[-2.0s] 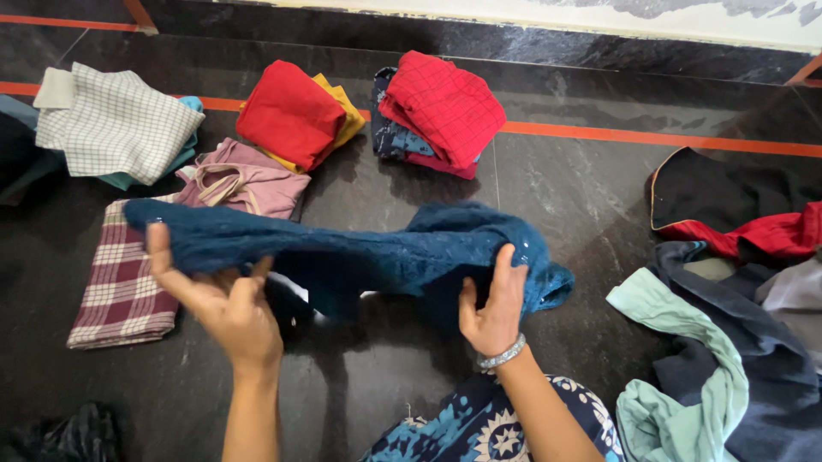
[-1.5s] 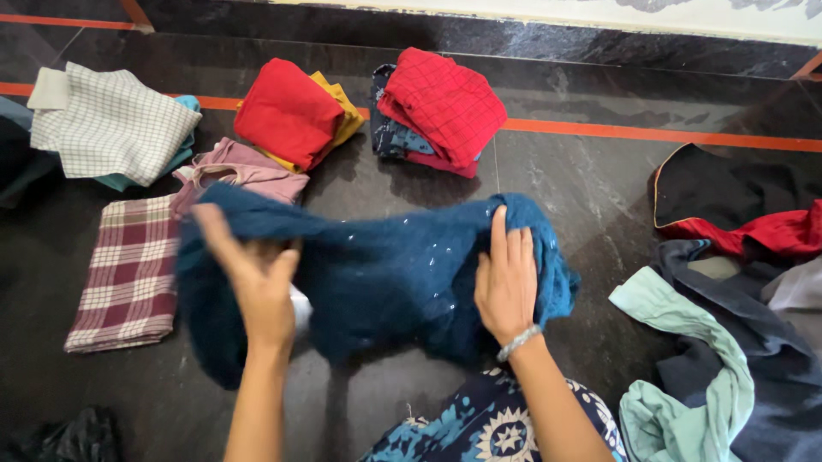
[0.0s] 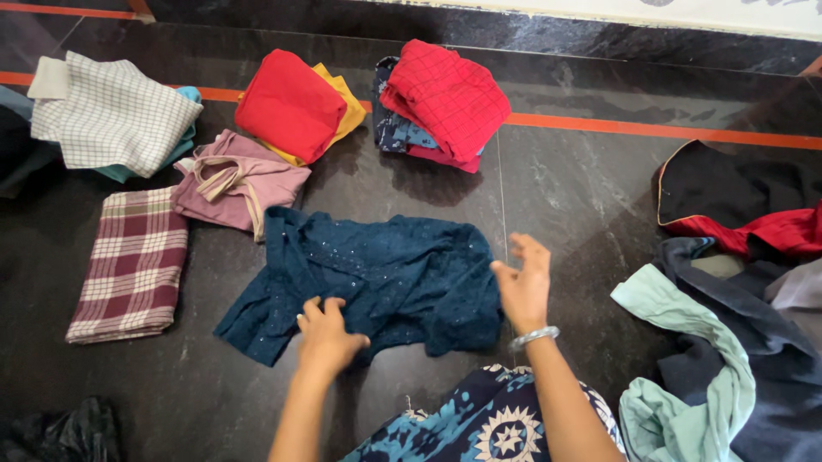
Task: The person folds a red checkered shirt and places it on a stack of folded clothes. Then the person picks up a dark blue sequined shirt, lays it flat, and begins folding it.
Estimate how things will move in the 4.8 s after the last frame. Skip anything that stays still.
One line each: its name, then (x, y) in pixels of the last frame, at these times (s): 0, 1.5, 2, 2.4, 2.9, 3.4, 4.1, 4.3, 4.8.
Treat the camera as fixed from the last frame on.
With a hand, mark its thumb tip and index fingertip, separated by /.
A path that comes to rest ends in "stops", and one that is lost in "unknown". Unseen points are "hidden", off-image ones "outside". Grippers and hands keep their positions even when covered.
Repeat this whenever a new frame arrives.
left hand: (367, 343)/(339, 301) (309, 319)/(285, 309) (227, 277)/(219, 284) (253, 345)/(272, 323) (348, 328)/(345, 301) (375, 350)/(394, 354) (355, 341)/(376, 318) (362, 336)/(376, 295) (363, 335)/(356, 297)
right hand: (495, 268)/(513, 237) (473, 284)/(478, 261) (485, 280)/(491, 235) (462, 289)/(472, 268) (466, 291)/(466, 238) (487, 257)/(474, 258) (476, 285)/(450, 238) (465, 291)/(429, 262) (498, 288)/(501, 260)

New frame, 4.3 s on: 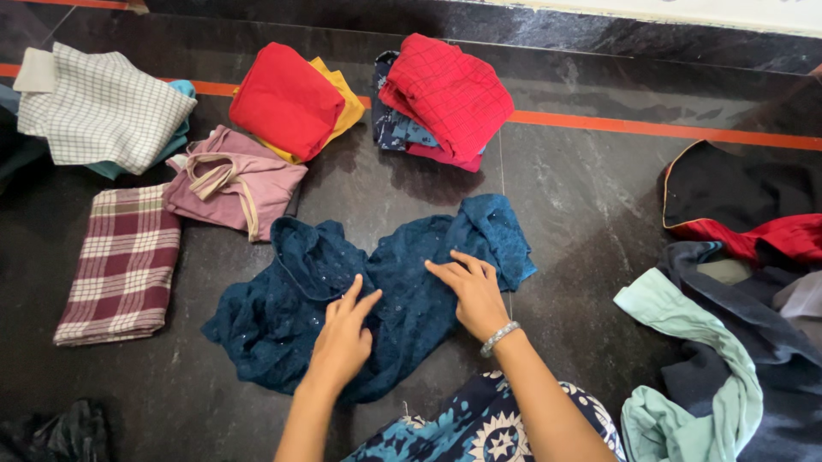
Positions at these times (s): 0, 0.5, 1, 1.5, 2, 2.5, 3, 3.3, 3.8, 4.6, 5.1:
dark blue sequined shirt: (383, 293) (381, 294) (378, 292) (371, 282) (369, 284) (398, 284) (401, 287) (400, 289) (396, 283) (425, 273) (421, 277)
left hand: (361, 337)/(375, 295) (361, 335)/(355, 297) (398, 362)/(397, 334) (315, 297)/(300, 274) (322, 314)/(331, 286) (334, 297)/(332, 295) (349, 304)/(342, 304) (352, 305)/(345, 306) (319, 304)/(311, 291) (296, 302)/(288, 292) (300, 270)/(282, 245)
right hand: (466, 292)/(429, 263) (500, 289)/(503, 260) (514, 254)/(514, 249) (521, 250)/(520, 250) (471, 268)/(486, 252) (600, 263)/(646, 255) (521, 257)/(534, 234) (452, 281)/(448, 261) (418, 321)/(406, 281) (447, 290)/(460, 246) (443, 281)/(439, 257)

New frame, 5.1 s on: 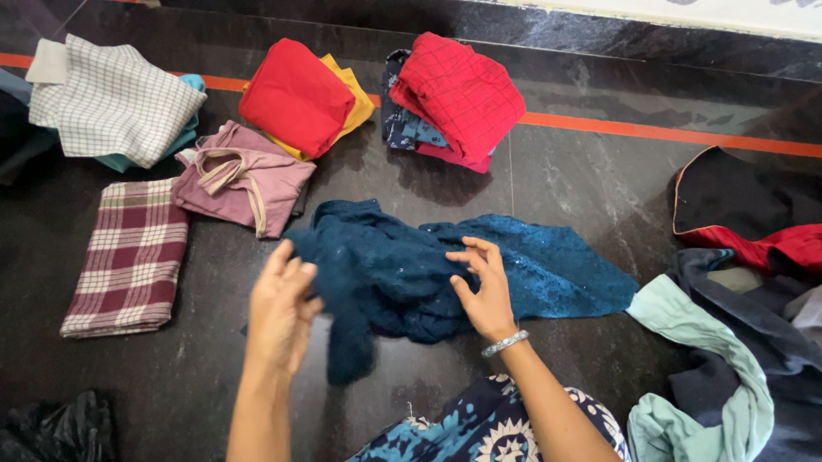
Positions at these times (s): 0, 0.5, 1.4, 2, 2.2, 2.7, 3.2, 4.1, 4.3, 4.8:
dark blue sequined shirt: (430, 276) (427, 272) (427, 262) (412, 298) (412, 308) (405, 307) (410, 336) (401, 328) (398, 326) (386, 323)
left hand: (310, 266)/(292, 240) (421, 316)/(440, 282) (247, 253)/(227, 226) (299, 279)/(310, 282) (323, 286)/(331, 293) (301, 304)/(304, 295) (320, 324)/(323, 329) (286, 291)/(293, 283) (247, 304)/(246, 288) (352, 317)/(327, 287)
right hand: (451, 281)/(448, 257) (456, 291)/(449, 287) (581, 247)/(559, 223) (440, 390)/(438, 386) (428, 439)/(431, 443) (439, 315)/(447, 312) (437, 347)/(430, 345) (478, 269)/(488, 255) (452, 280)/(465, 242) (401, 300)/(404, 261)

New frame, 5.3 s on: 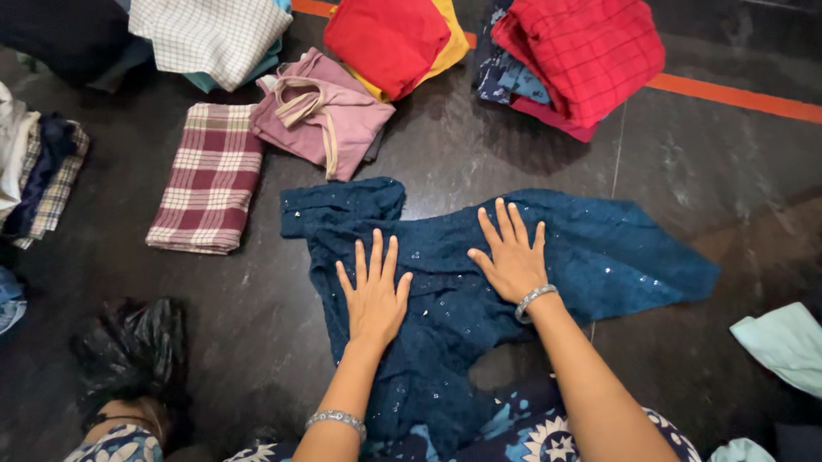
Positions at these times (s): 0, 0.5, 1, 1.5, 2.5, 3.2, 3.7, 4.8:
dark blue sequined shirt: (450, 285) (455, 277) (457, 277) (457, 277) (458, 281) (463, 283) (471, 277) (467, 282)
left hand: (409, 277)/(391, 237) (406, 265)/(393, 226) (390, 263)/(388, 252) (380, 271)/(384, 266) (380, 269)/(383, 271) (400, 207)/(406, 203) (363, 278)/(350, 251) (319, 168)/(311, 162)
right hand: (471, 253)/(482, 209) (472, 246)/(483, 204) (529, 219)/(533, 199) (542, 222)/(541, 218) (674, 178)/(669, 183) (553, 210)/(565, 203) (623, 175)/(621, 170) (527, 242)/(527, 252)

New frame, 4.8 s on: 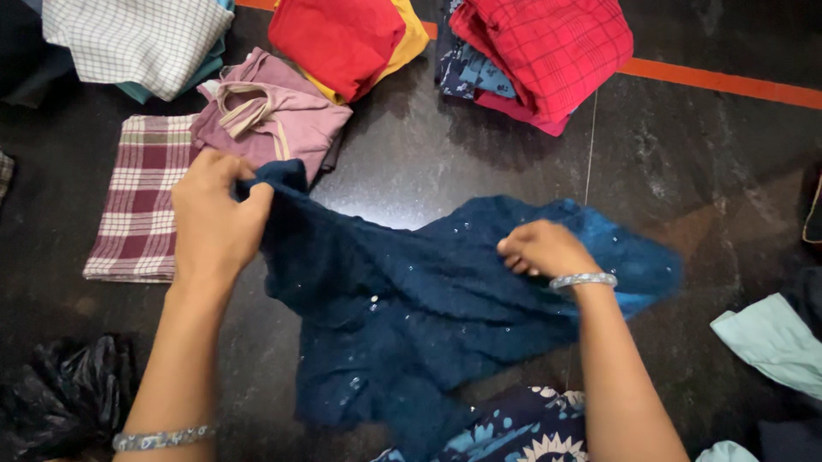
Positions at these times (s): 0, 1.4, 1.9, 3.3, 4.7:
dark blue sequined shirt: (437, 295) (419, 266) (413, 273) (418, 274) (429, 275)
left hand: (259, 183)/(251, 178) (162, 201)/(166, 205) (194, 195)/(193, 183) (190, 200)/(190, 189) (147, 182)/(133, 161)
right hand: (500, 245)/(502, 254) (725, 183)/(739, 179) (609, 219)/(595, 191) (563, 272)/(580, 246) (685, 202)/(690, 177)

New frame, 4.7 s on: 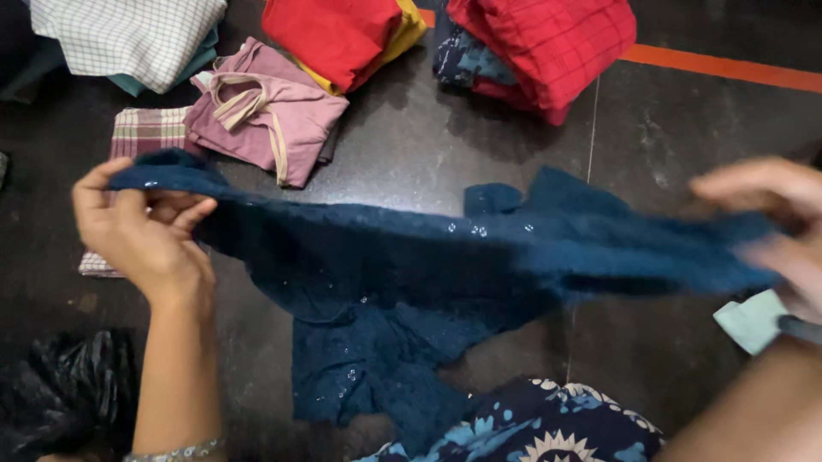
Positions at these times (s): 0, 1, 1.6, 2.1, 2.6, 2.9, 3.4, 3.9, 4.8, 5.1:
dark blue sequined shirt: (424, 269) (462, 253) (462, 249) (464, 249) (466, 249) (465, 248) (458, 249) (435, 254) (436, 276) (438, 278)
left hand: (132, 179)/(117, 158) (426, 275)/(398, 230) (425, 268)/(400, 226) (426, 267)/(400, 226) (424, 264)/(402, 221) (418, 261)/(403, 222) (410, 258)/(395, 216) (372, 268)/(361, 226) (430, 236)/(422, 202) (425, 247)/(420, 215)
right hand: (685, 190)/(689, 165) (514, 239)/(538, 195) (516, 229)/(536, 181) unknown

